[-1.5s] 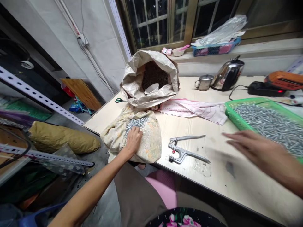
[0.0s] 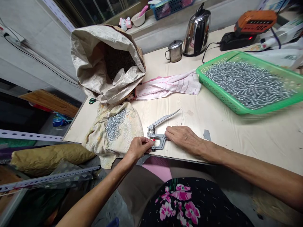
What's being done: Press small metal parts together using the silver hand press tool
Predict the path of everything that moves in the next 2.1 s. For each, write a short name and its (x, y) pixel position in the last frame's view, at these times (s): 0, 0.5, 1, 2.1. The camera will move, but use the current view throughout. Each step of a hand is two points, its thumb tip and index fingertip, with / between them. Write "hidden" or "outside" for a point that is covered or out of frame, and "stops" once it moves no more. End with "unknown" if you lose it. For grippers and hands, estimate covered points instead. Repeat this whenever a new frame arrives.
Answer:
left hand: (155, 143)/(153, 147) (155, 144)/(152, 149) (156, 143)/(151, 150) (164, 134)/(163, 127)
right hand: (171, 134)/(170, 139) (170, 141)/(165, 122) (171, 138)/(170, 125) (174, 139)/(170, 126)

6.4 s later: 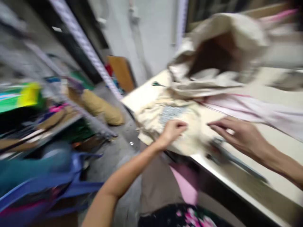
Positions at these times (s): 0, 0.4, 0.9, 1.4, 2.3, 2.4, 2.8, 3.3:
silver hand press tool: (225, 153) (236, 151) (234, 155) (236, 155) (247, 158) (237, 152) (240, 155) (238, 155)
small metal pin: hidden (216, 141) (218, 152) (220, 153) (228, 155) (219, 148) (222, 153) (221, 154)
left hand: (190, 130)/(193, 128) (219, 146)/(215, 146) (223, 151)/(214, 152) (226, 155)/(215, 157) (224, 154)/(222, 156) (221, 151)/(219, 152) (223, 153)/(219, 156) (226, 154)/(216, 156)

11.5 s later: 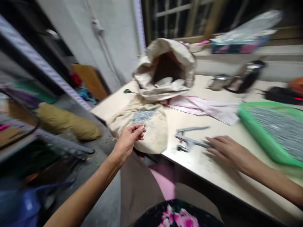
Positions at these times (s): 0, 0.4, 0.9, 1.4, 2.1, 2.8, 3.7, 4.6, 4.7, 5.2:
silver hand press tool: (189, 141) (200, 139) (200, 139) (201, 138) (202, 139) (199, 139) (210, 138) (197, 142) (194, 140) (208, 138)
small metal pin: (144, 127) (179, 135) (184, 143) (183, 144) (184, 146) (184, 146) hidden hidden hidden hidden
left hand: (144, 128)/(143, 128) (180, 138)/(179, 140) (185, 141)/(183, 145) (184, 143)/(183, 146) (184, 145)/(184, 147) (185, 145)/(183, 147) (201, 146)/(200, 137) (187, 141)/(178, 143) (185, 143)/(179, 144) (211, 125)/(202, 129)

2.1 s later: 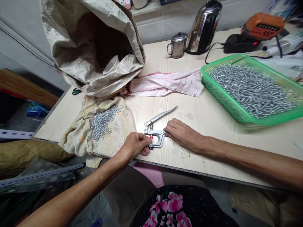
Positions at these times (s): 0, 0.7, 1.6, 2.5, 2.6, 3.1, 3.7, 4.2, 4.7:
silver hand press tool: (160, 134) (160, 134) (169, 129) (154, 142) (152, 138) (166, 130) (157, 133) (152, 138) (159, 136)
left hand: (151, 140)/(151, 143) (153, 139)/(149, 145) (168, 133)/(166, 124) (152, 135)/(145, 140) (152, 137)/(146, 140) (167, 112)/(160, 120) (131, 122)/(132, 123) (109, 135)/(111, 136) (136, 138)/(136, 138)
right hand: (166, 133)/(167, 136) (170, 136)/(166, 117) (174, 133)/(174, 123) (168, 139)/(166, 132) (166, 136)/(165, 133) (171, 130)/(168, 131) (168, 134)/(166, 136) (166, 136)/(165, 136) (168, 132)/(167, 133)

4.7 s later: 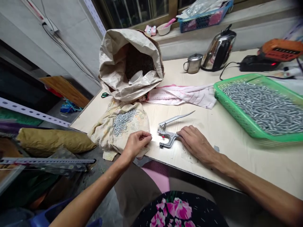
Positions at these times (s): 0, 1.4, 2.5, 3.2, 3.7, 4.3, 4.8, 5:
silver hand press tool: (171, 136) (172, 137) (172, 136) (171, 137) (179, 133) (181, 130) (168, 133) (170, 132)
small metal pin: (151, 136) (163, 143) (163, 142) (163, 143) hidden hidden hidden hidden
left hand: (151, 137)/(150, 137) (167, 144)/(160, 146) (167, 141)/(161, 144) (166, 143)/(162, 145) (179, 139)/(180, 126) (180, 132)/(179, 129) (163, 135)/(157, 138) (161, 137)/(157, 139)
right hand: (179, 136)/(178, 138) (181, 136)/(178, 139) (178, 138)/(176, 134) (180, 141)/(179, 123) (182, 138)/(180, 127) (184, 131)/(185, 130) (179, 137)/(176, 134) (179, 134)/(176, 136)

